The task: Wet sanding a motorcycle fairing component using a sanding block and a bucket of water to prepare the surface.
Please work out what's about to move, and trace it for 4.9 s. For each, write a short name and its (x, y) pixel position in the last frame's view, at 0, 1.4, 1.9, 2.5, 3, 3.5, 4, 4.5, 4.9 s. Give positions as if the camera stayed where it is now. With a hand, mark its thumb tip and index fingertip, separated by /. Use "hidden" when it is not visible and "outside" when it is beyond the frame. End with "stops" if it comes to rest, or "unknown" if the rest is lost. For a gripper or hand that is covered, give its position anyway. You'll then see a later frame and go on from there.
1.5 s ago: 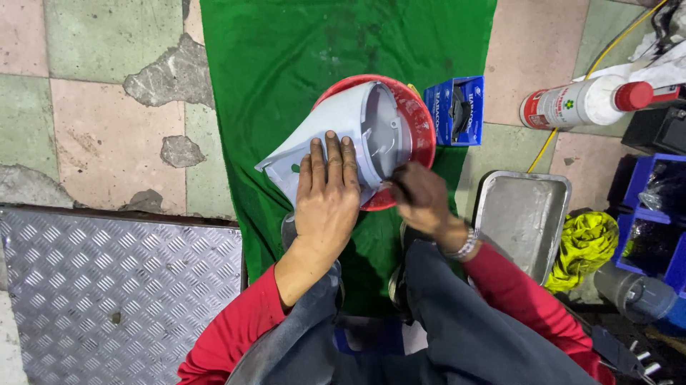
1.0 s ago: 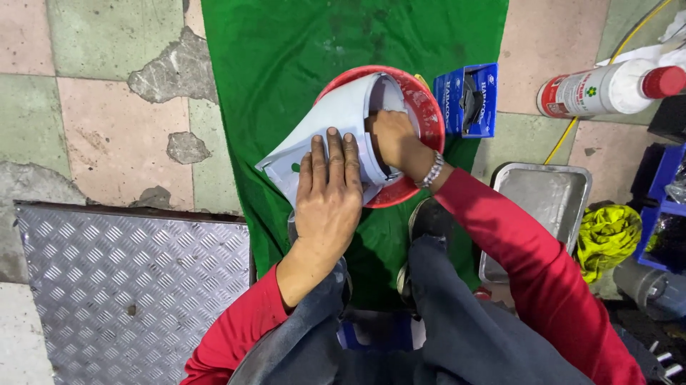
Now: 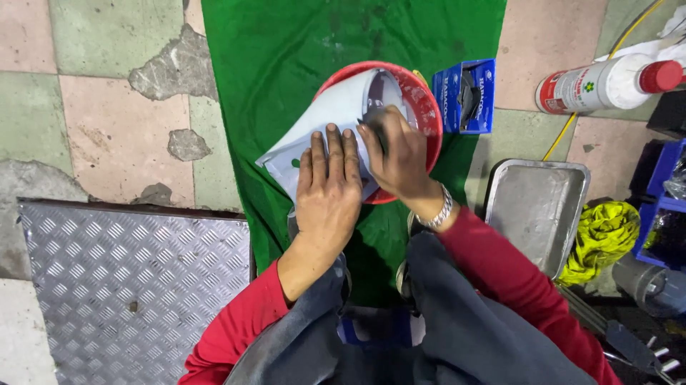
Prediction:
dark grey sandpaper piece: (375, 124) (380, 138) (375, 137) (375, 144) (369, 115) (378, 136) (374, 125) (370, 104) (374, 130)
right hand: (358, 124)/(367, 124) (368, 152)/(381, 155) (372, 146)/(381, 161) (370, 153)/(381, 170) (366, 132)/(375, 148) (366, 142)/(378, 161) (369, 138)/(376, 153) (368, 118)/(368, 127) (372, 140)/(377, 152)

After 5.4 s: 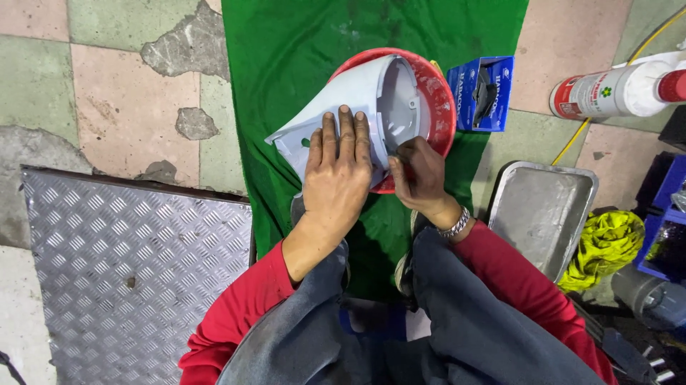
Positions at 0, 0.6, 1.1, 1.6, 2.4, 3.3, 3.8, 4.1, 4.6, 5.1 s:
dark grey sandpaper piece: (401, 163) (387, 140) (387, 90) (385, 90) (387, 117) (397, 110) (412, 116) (405, 118) (406, 119) (396, 120)
right hand: (391, 158)/(396, 158) (386, 147)/(392, 159) (382, 105)/(384, 111) (377, 105)/(382, 115) (395, 127)/(398, 119) (392, 126)/(400, 139) (390, 134)/(398, 120) (380, 139)/(388, 135) (379, 140)/(387, 138) (381, 133)/(389, 142)

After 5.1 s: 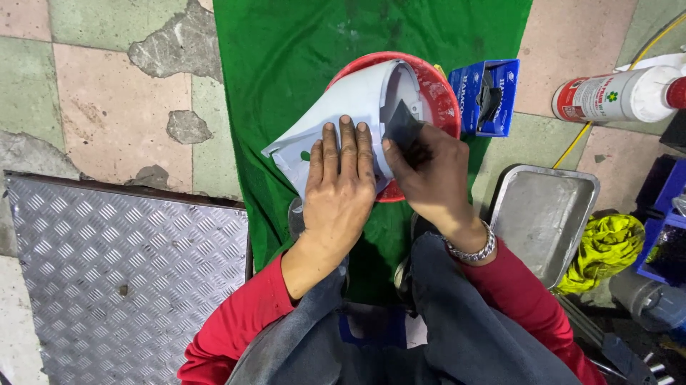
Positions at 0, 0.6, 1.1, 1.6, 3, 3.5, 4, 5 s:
right hand: (387, 141)/(395, 150) (389, 147)/(401, 166) (395, 143)/(398, 155) (386, 133)/(388, 144) (384, 135)/(393, 144) (387, 131)/(399, 146) (389, 144)/(396, 152) (386, 131)/(388, 139)

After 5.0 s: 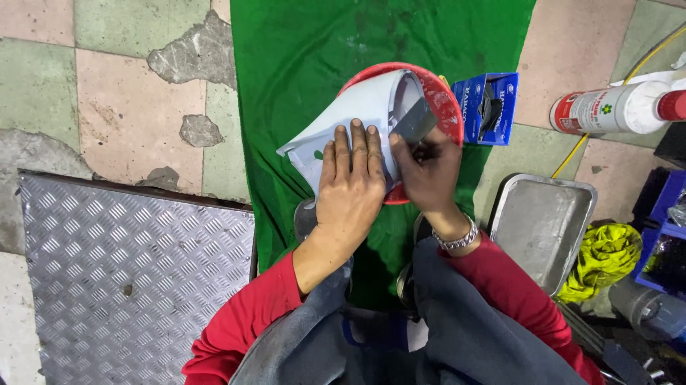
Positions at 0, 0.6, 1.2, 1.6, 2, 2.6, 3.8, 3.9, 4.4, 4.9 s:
dark grey sandpaper piece: (415, 122) (413, 128) (405, 106) (408, 111) (410, 151) hidden (390, 142) (396, 140) (411, 123) (406, 114)
pale grey motorcycle fairing piece: (357, 125) (354, 125) (355, 122) (356, 122) (358, 127) (373, 140) (387, 276) stops
left hand: (367, 152)/(371, 126) (365, 153)/(370, 126) (362, 152)/(368, 125) (360, 153)/(368, 125) (364, 151)/(369, 124) (367, 154)/(375, 125) (381, 158)/(402, 128) (390, 158)/(400, 125) (410, 149)/(412, 94) (407, 129)/(390, 108)
right hand: (394, 136)/(396, 144) (394, 141)/(399, 152) (387, 124)/(394, 136) (392, 125)/(396, 137) (395, 160)/(411, 177) (401, 118)/(401, 121) (417, 134)/(409, 154) (424, 133)/(417, 161) (435, 142)/(440, 124) (428, 131)/(433, 117)

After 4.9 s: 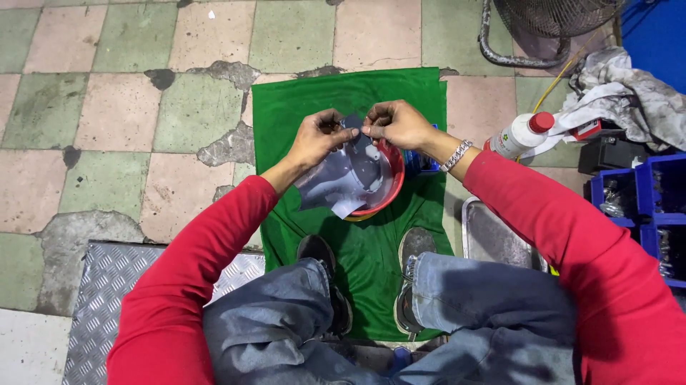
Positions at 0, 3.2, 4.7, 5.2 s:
dark grey sandpaper piece: (353, 126) (380, 129) (373, 180) (368, 175)
right hand: (365, 132)/(367, 126) (374, 113)/(380, 126) (368, 175)/(370, 171) (365, 173)/(366, 171)

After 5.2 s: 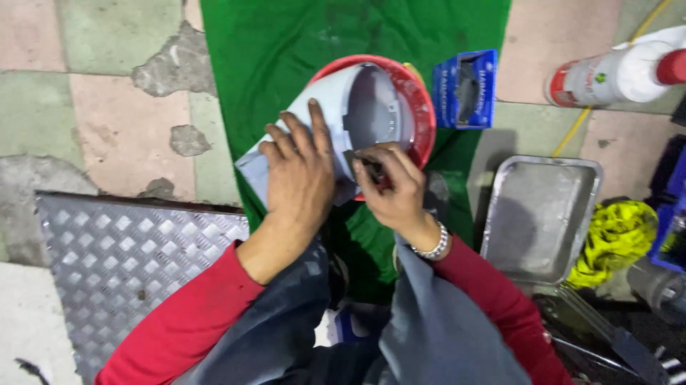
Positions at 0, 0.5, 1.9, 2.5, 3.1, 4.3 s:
dark grey sandpaper piece: (360, 165) (339, 131) (344, 147) (331, 129) (343, 151) (325, 119)
pale grey motorcycle fairing piece: (327, 128) (307, 90) (295, 93) stops
left hand: (311, 142)/(311, 100) (293, 108)/(278, 59) (305, 146)/(262, 67) (310, 144)/(266, 66) (314, 154)/(261, 67) (308, 128)/(265, 66)
right hand: (354, 160)/(356, 154) (342, 131)/(345, 118) (335, 138)/(340, 135) (329, 132)/(337, 123) (335, 149)/(343, 139) (322, 125)/(332, 118)

